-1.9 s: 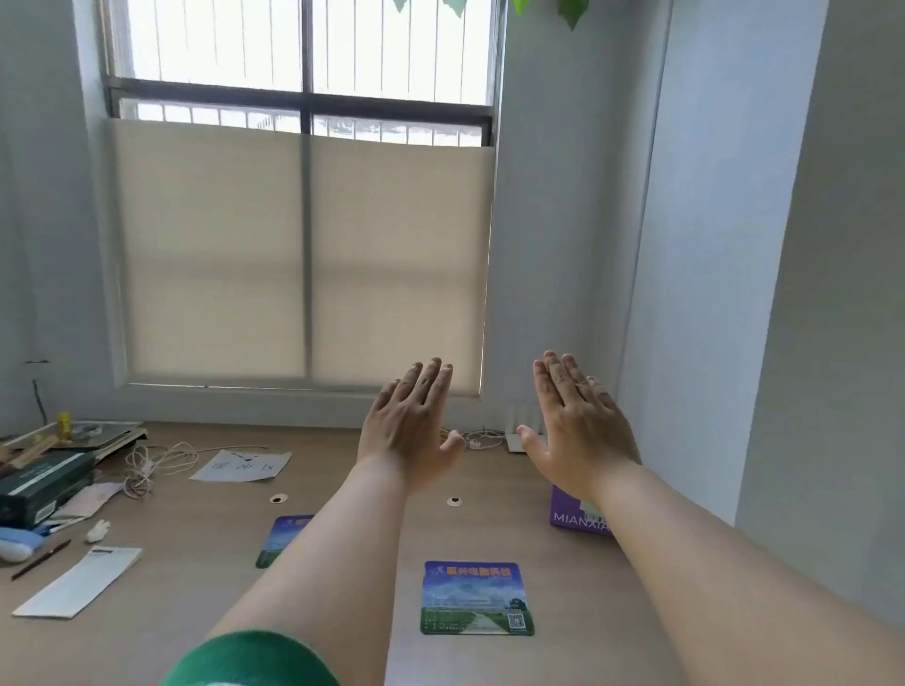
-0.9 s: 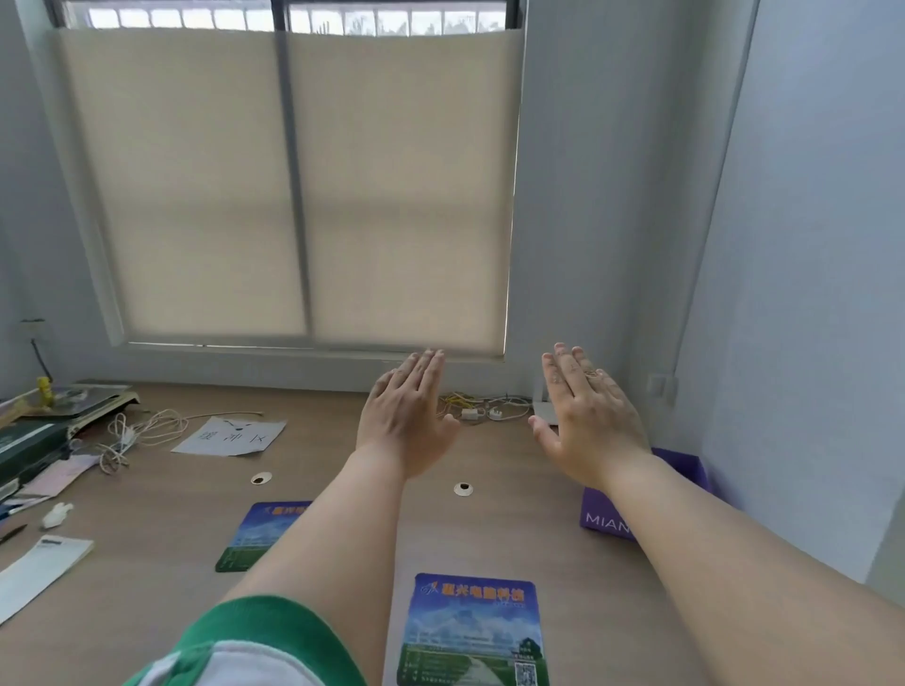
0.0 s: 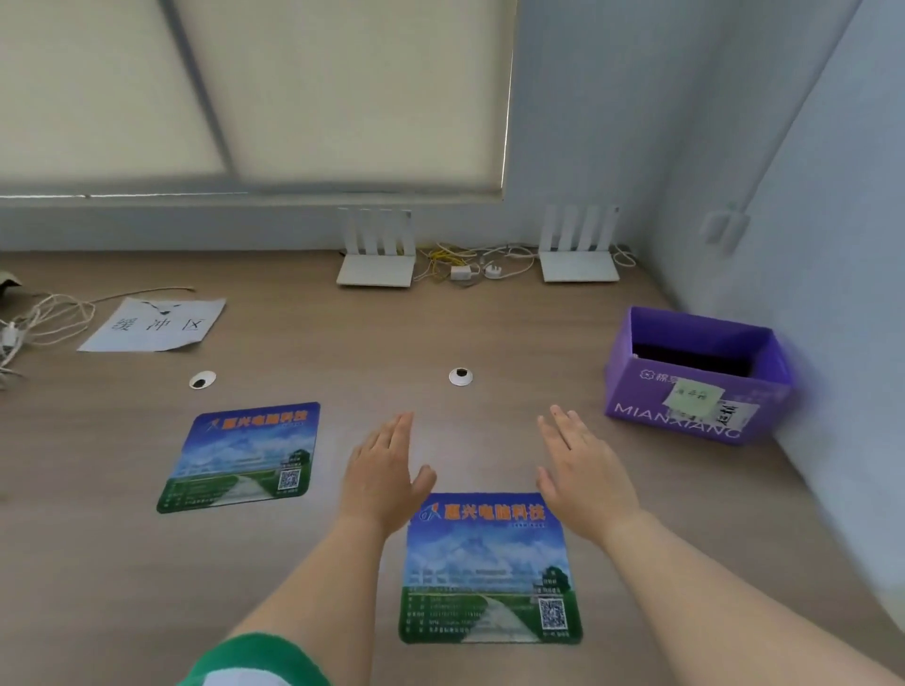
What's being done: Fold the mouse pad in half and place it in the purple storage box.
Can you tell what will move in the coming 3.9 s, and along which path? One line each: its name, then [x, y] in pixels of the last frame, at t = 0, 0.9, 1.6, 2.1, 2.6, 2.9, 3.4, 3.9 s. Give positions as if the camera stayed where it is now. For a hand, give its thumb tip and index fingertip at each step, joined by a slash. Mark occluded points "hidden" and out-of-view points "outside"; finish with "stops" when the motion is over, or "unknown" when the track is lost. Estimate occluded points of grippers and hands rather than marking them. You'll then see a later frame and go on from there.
blue and green printed mouse pad: [488, 564] [488, 561] [488, 564] [487, 493] [486, 413] [478, 383] [478, 363] [475, 366]
left hand: [426, 462]/[406, 407] [418, 547]/[415, 560] [417, 548]/[424, 544] [412, 477]/[420, 473] [415, 388]/[417, 383] [444, 340]/[441, 336] [484, 318]/[485, 310] [487, 319]/[491, 316]
right hand: [542, 466]/[545, 414] [571, 546]/[570, 538] [555, 556]/[554, 561] [563, 478]/[560, 482] [556, 378]/[553, 381] [518, 337]/[513, 339] [486, 319]/[472, 315] [490, 339]/[463, 325]

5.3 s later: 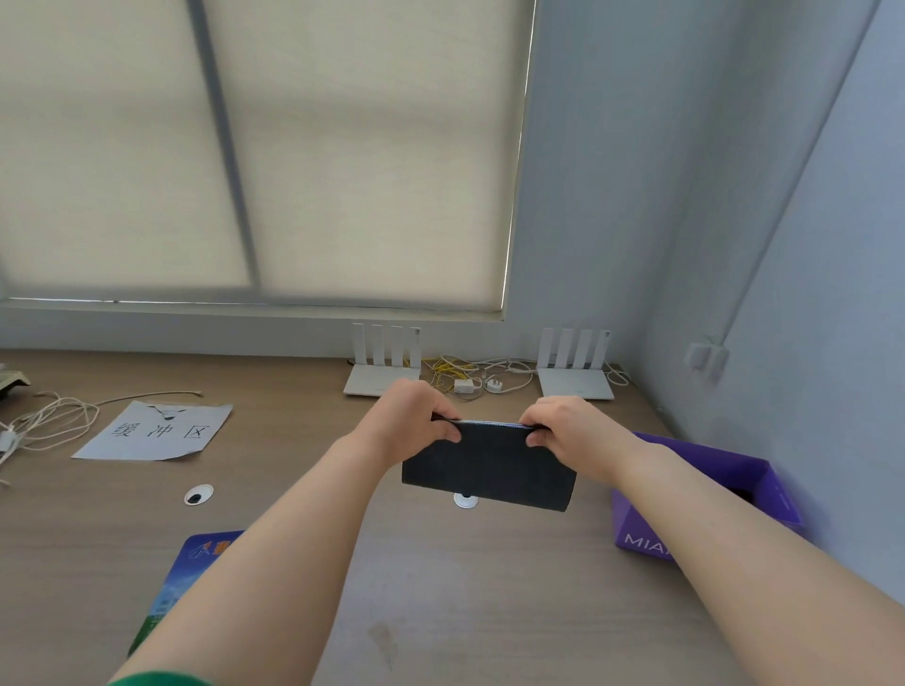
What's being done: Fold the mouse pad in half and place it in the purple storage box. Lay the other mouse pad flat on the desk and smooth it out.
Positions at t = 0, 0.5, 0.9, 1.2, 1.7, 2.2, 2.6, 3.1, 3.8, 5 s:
blue and green printed mouse pad: [489, 464] [514, 456] [619, 459] [711, 460] [742, 464] [711, 490] [699, 492] [691, 490] stops
left hand: [456, 431]/[464, 425] [475, 425]/[484, 417] [580, 426]/[586, 421] [670, 428]/[674, 425] [705, 436]/[703, 435] [673, 469]/[672, 469] [662, 475]/[660, 462] [692, 480]/[675, 454] [579, 472]/[552, 420] [299, 453]/[289, 415]
right hand: [530, 432]/[519, 427] [564, 429]/[558, 424] [674, 437]/[665, 433] [770, 443]/[763, 442] [799, 453]/[791, 455] [759, 479]/[751, 477] [747, 491]/[743, 478] [738, 480]/[742, 465] [619, 461]/[629, 423] [331, 446]/[346, 414]

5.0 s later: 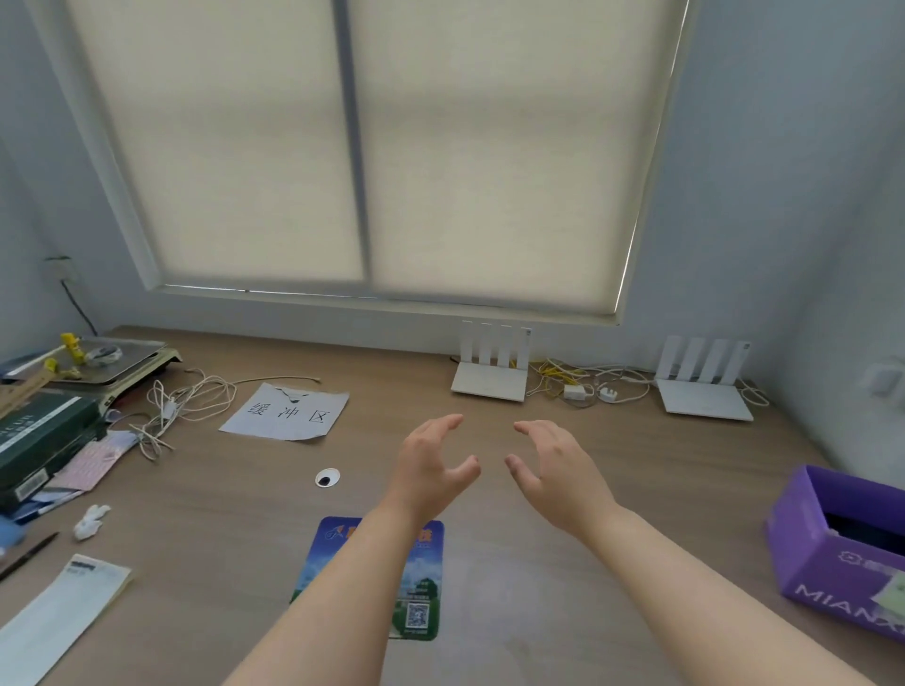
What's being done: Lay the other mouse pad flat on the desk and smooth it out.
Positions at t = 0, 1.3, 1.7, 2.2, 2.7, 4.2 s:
blue and green printed mouse pad: [371, 576] [389, 595] [388, 597] [393, 606] [396, 516] [645, 603]
left hand: [474, 457]/[458, 415] [313, 577]/[312, 558] [309, 572]/[301, 559] [312, 554]/[308, 570] [296, 485]/[294, 498] [548, 581]/[546, 593]
right hand: [510, 453]/[517, 420] [417, 575]/[433, 557] [430, 583]/[430, 579] [434, 567]/[431, 580] [441, 489]/[438, 499] [815, 634]/[807, 654]

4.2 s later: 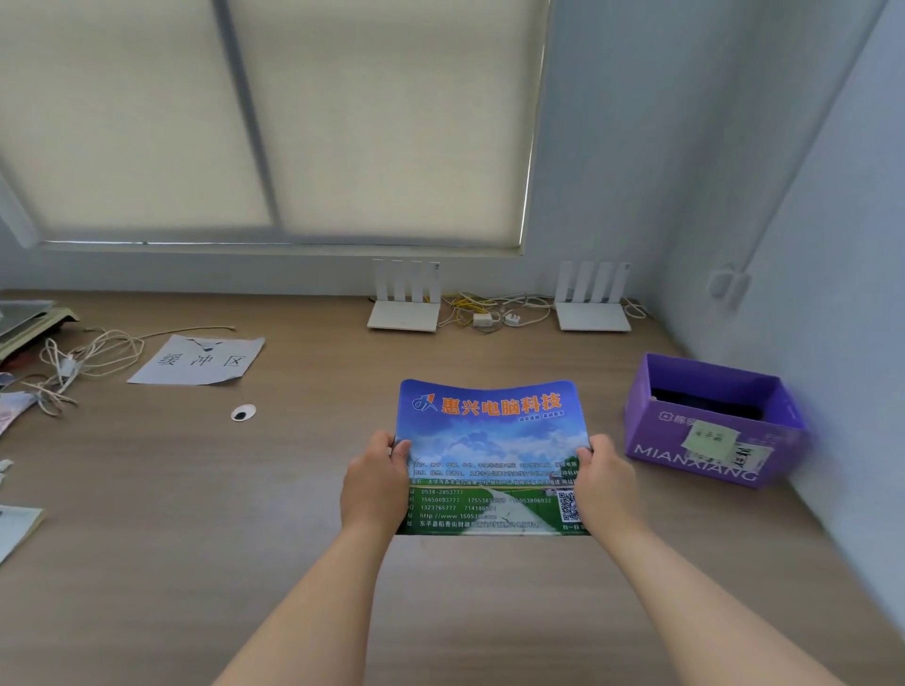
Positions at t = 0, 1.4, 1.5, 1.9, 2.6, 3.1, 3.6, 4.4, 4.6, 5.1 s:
blue and green printed mouse pad: [493, 458] [545, 616] [536, 612] [523, 603] stops
left hand: [401, 441]/[401, 452] [467, 601]/[471, 611] [458, 605]/[460, 612] [447, 594]/[444, 601] [502, 589]/[498, 539] [463, 565]/[465, 532] [468, 673]/[457, 647] outside/[458, 681] outside/[460, 679] [472, 562]/[459, 536]
right hand: [588, 447]/[583, 462] [618, 599]/[616, 613] [610, 601]/[610, 616] [593, 596]/[595, 604] [500, 562]/[493, 531] [564, 568]/[551, 529] [600, 676]/[592, 626] outside outside/[590, 676] [569, 572]/[569, 539]

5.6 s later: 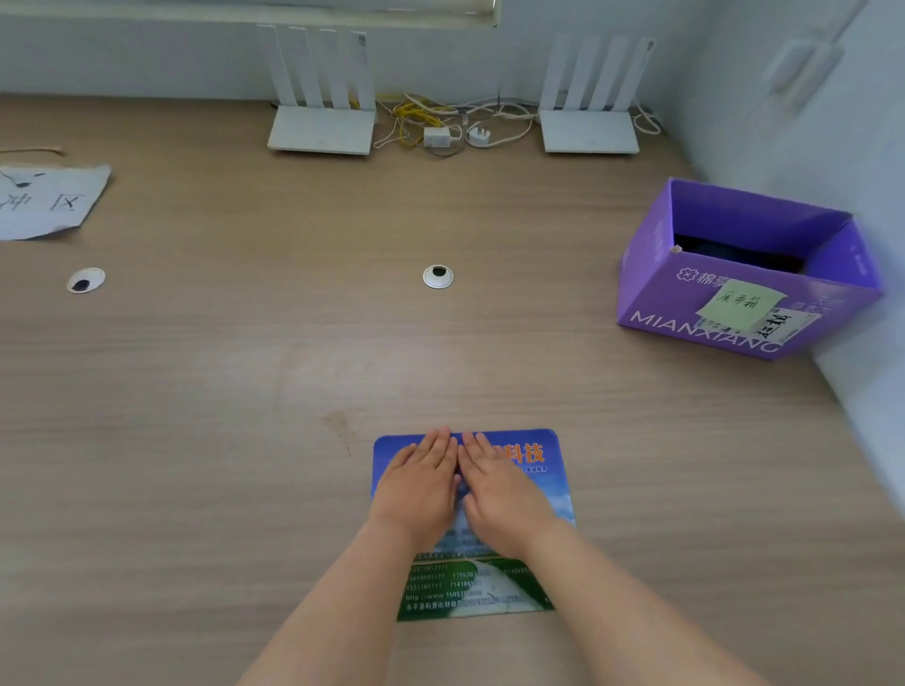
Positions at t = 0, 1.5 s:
left hand: [457, 468]/[455, 429] [412, 682]/[409, 593]
right hand: [465, 480]/[461, 435] outside/[534, 609]

